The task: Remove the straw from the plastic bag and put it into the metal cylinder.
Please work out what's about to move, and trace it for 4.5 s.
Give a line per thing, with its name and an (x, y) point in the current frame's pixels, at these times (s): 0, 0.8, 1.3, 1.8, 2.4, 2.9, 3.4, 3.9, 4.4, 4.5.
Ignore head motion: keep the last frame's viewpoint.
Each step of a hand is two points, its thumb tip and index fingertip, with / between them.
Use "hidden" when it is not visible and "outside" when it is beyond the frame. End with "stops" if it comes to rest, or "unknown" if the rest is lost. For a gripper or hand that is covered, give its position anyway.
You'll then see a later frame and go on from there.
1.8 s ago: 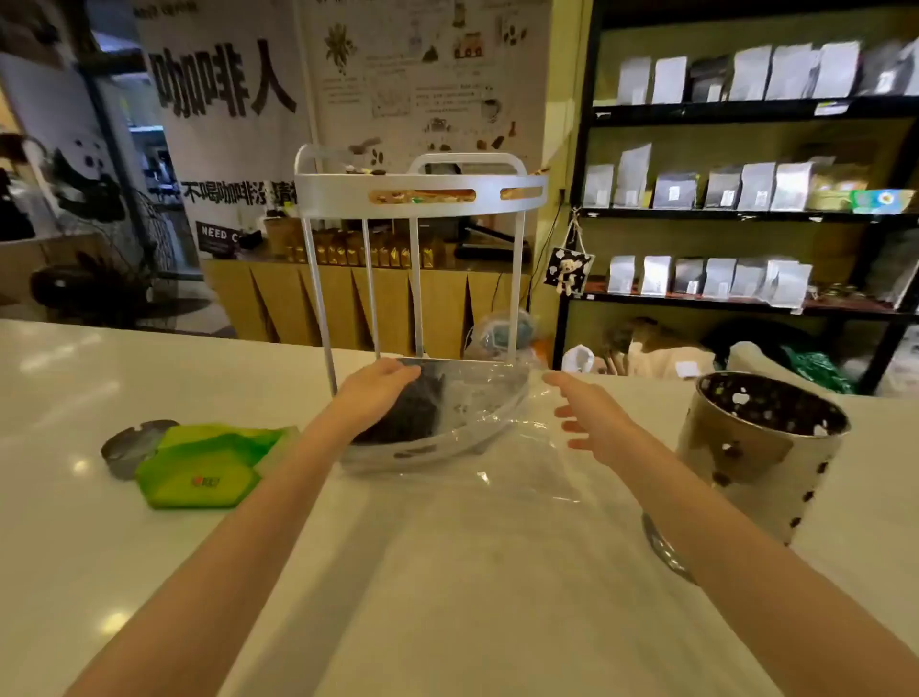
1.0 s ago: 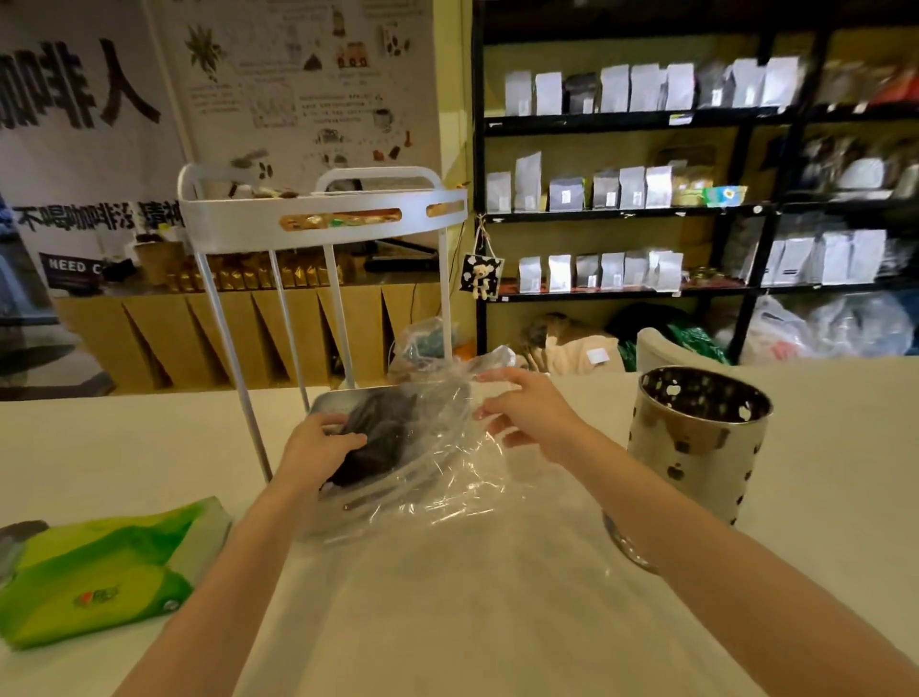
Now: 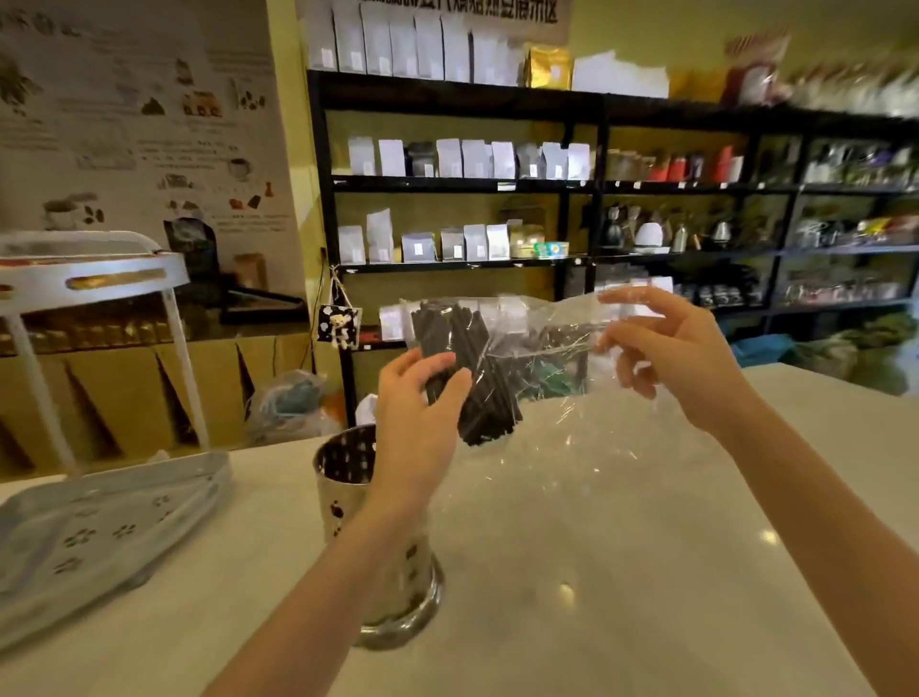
clear plastic bag: (538, 388) (560, 577) (574, 599) (566, 592) (562, 596) (562, 618) (562, 587) (571, 579) (602, 631) (606, 640)
bundle of black straws: (465, 374) (490, 549) (495, 563) stops
left hand: (465, 366)/(463, 348) (488, 559)/(472, 530) (482, 627)/(473, 575) (471, 658)/(487, 612) (478, 668)/(486, 619) (467, 674)/(478, 638) (645, 670)/(639, 606) (624, 641)/(637, 611) (628, 652)/(638, 617) (627, 651)/(639, 617)
right hand: (608, 324)/(594, 299) (604, 529)/(610, 493) (557, 574)/(546, 567) outside/(482, 686) (504, 667)/(505, 673) outside outside/(615, 654) (681, 638)/(673, 638) outside outside

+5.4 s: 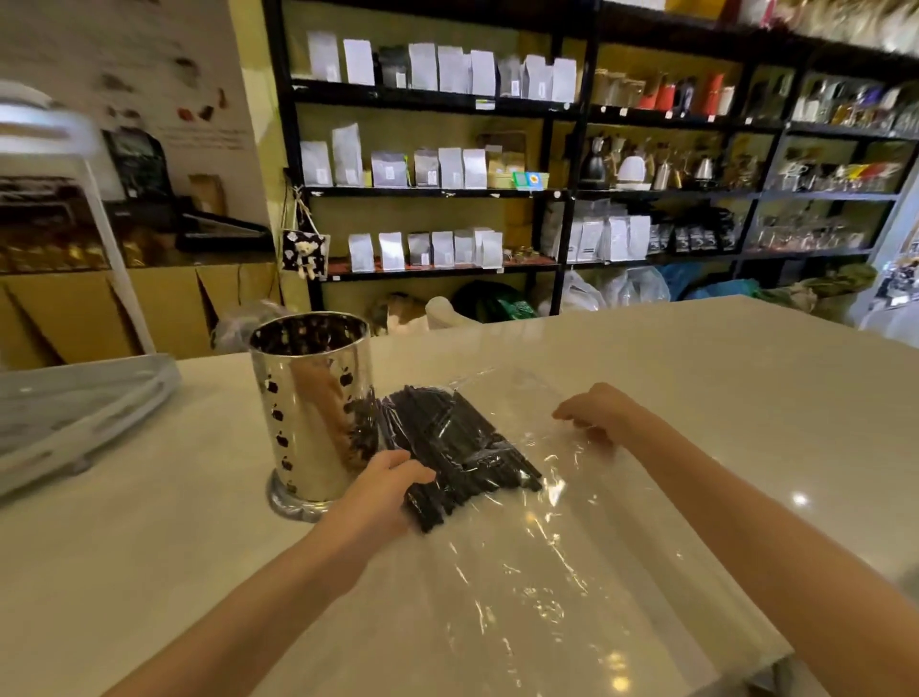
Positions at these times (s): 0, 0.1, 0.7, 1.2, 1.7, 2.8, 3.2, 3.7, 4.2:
clear plastic bag: (531, 510) (531, 505) (555, 391) (497, 192) (390, 196) (366, 183) (350, 172) (355, 172) (359, 179)
bundle of black straws: (452, 451) (460, 449) (489, 427) (393, 237) (272, 189) (252, 112) (233, 114) (244, 158) (279, 246)
left hand: (433, 471)/(425, 455) (435, 474)/(435, 467) (480, 412)/(530, 447) (386, 206)/(453, 236) (295, 180)/(307, 199) (309, 182)/(252, 127) (296, 196)/(226, 122) (297, 193)/(220, 111) (307, 207)/(241, 134)
right hand: (554, 417)/(569, 421) (551, 390)/(560, 395) (476, 218)/(474, 226) outside (421, 42)/(416, 52) (444, 91)/(438, 89) (450, 109)/(444, 117) (456, 117)/(458, 119) (468, 130)/(469, 135)

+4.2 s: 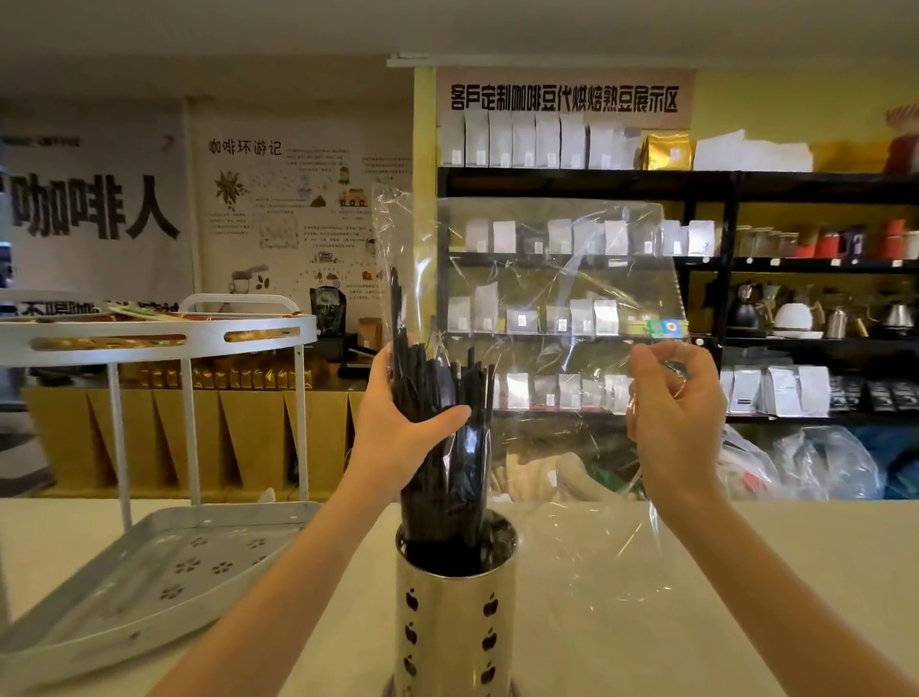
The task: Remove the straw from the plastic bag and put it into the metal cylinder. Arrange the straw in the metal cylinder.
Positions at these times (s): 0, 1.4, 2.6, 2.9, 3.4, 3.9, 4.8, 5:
clear plastic bag: (524, 388) (541, 317) (793, 249) (759, 507) outside outside outside outside
bundle of black straws: (445, 460) (489, 540) (489, 540) (489, 540) (489, 540) (489, 540) (464, 516) (465, 514)
left hand: (471, 411)/(424, 345) (483, 348)/(437, 255) (630, 331)/(611, 277) (646, 497)/(601, 408) outside outside (466, 528)/(455, 481) (465, 516)/(478, 510)
right hand: (641, 346)/(643, 353) (642, 305)/(645, 311) outside (914, 409)/(899, 437) (794, 647)/(790, 628) (767, 656)/(749, 644) (462, 521)/(484, 466) (465, 513)/(461, 487)

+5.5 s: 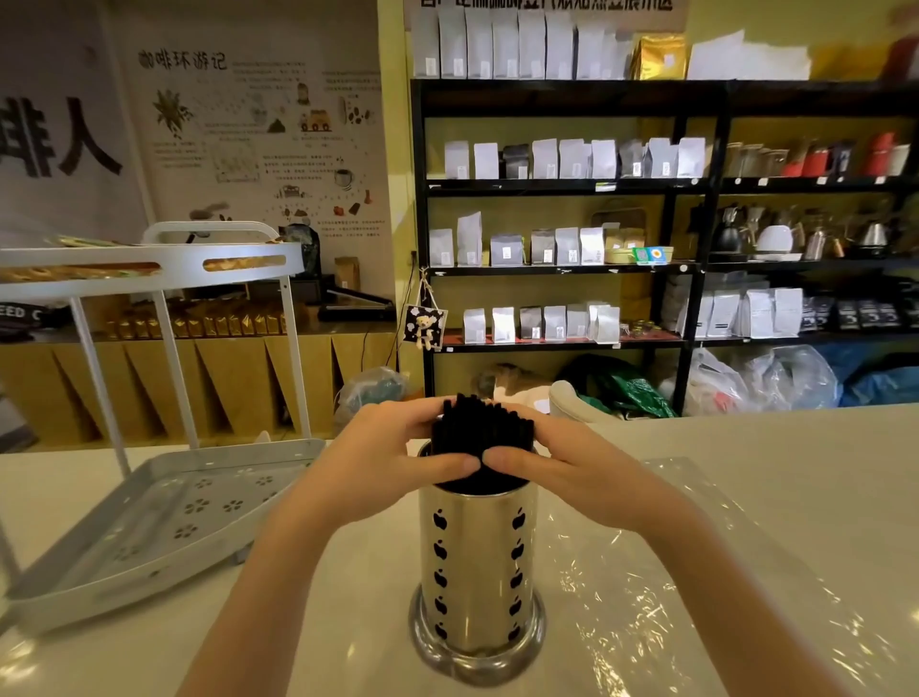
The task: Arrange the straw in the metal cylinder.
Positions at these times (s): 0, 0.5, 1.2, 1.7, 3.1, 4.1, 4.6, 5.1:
single black straw: hidden hidden (539, 430) (582, 336) hidden hidden hidden hidden
single black straw: hidden hidden hidden hidden hidden (505, 332) (432, 389) hidden
left hand: (480, 459)/(496, 409) (489, 480)/(497, 388) (540, 437)/(542, 391) (472, 380)/(482, 341) (472, 429)/(499, 426) (376, 329)/(377, 292) (390, 318)/(379, 276) (485, 421)/(504, 409)
right hand: (481, 449)/(460, 420) (527, 458)/(511, 413) (546, 380)/(534, 347) (760, 290)/(743, 267) (482, 458)/(455, 429) (636, 331)/(626, 327) (542, 385)/(513, 397) (482, 400)/(491, 402)

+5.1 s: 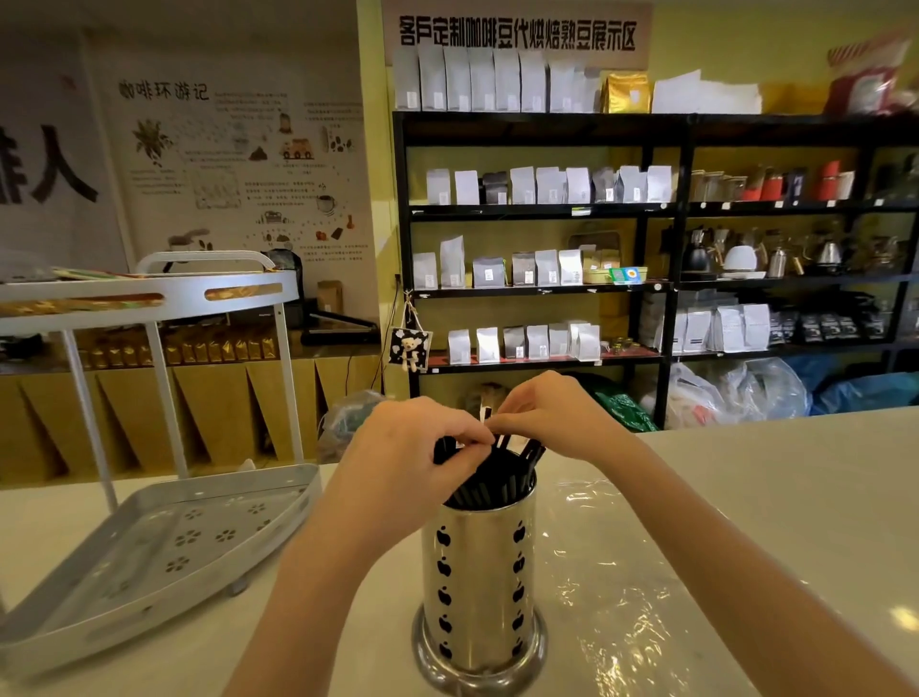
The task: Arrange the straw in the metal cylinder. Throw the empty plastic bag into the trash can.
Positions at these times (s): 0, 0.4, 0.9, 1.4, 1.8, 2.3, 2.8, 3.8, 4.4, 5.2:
clear plastic bag: (646, 596) (646, 596) (646, 596) (646, 596) (646, 596) (646, 596) (646, 596) (785, 669) outside outside
single black straw: hidden (493, 412) (518, 375) (453, 357) (449, 401) hidden hidden hidden hidden hidden
left hand: (488, 438)/(505, 426) (491, 431)/(499, 409) (431, 399)/(444, 406) (384, 350)/(384, 307) (449, 362)/(442, 318) (519, 422)/(513, 438) (651, 593)/(641, 546) (632, 612)/(599, 560) (640, 541)/(620, 489) (706, 486)/(556, 348)
right hand: (479, 419)/(487, 421) (494, 373)/(483, 373) (649, 322)/(627, 319) (564, 375)/(545, 372) (515, 412)/(489, 440) (566, 392)/(533, 406) (741, 517)/(732, 506) (811, 582)/(799, 544) (884, 524)/(868, 482) (854, 455)/(841, 445)

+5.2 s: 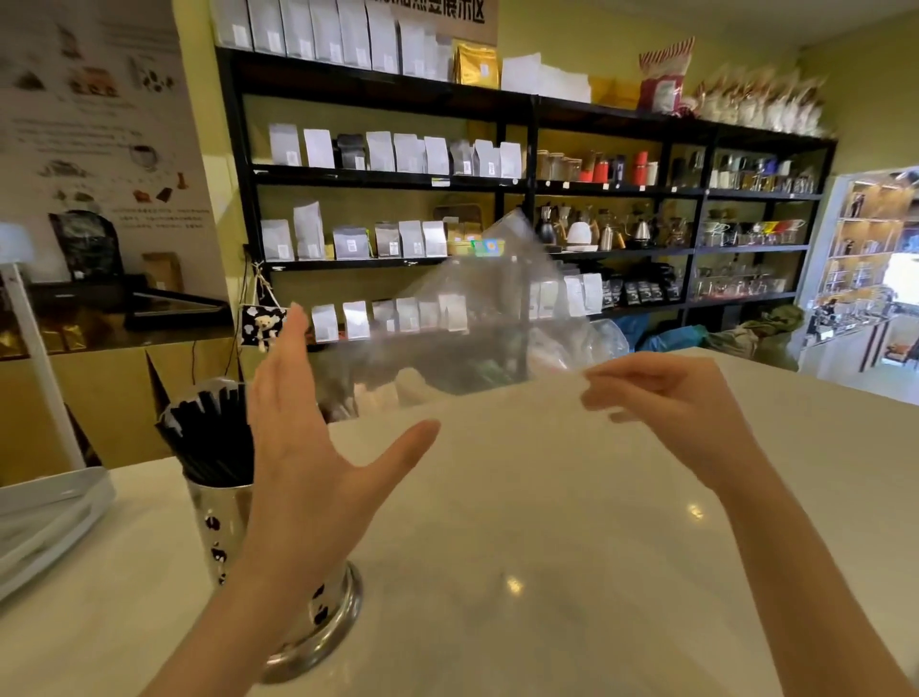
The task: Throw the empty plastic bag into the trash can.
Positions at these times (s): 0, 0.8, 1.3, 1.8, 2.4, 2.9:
clear plastic bag: (459, 381) hidden hidden hidden outside outside
left hand: (453, 423)/(317, 301) (480, 512)/(484, 458) unknown
right hand: (592, 383)/(583, 376) (660, 516)/(621, 490) outside/(743, 646) unknown

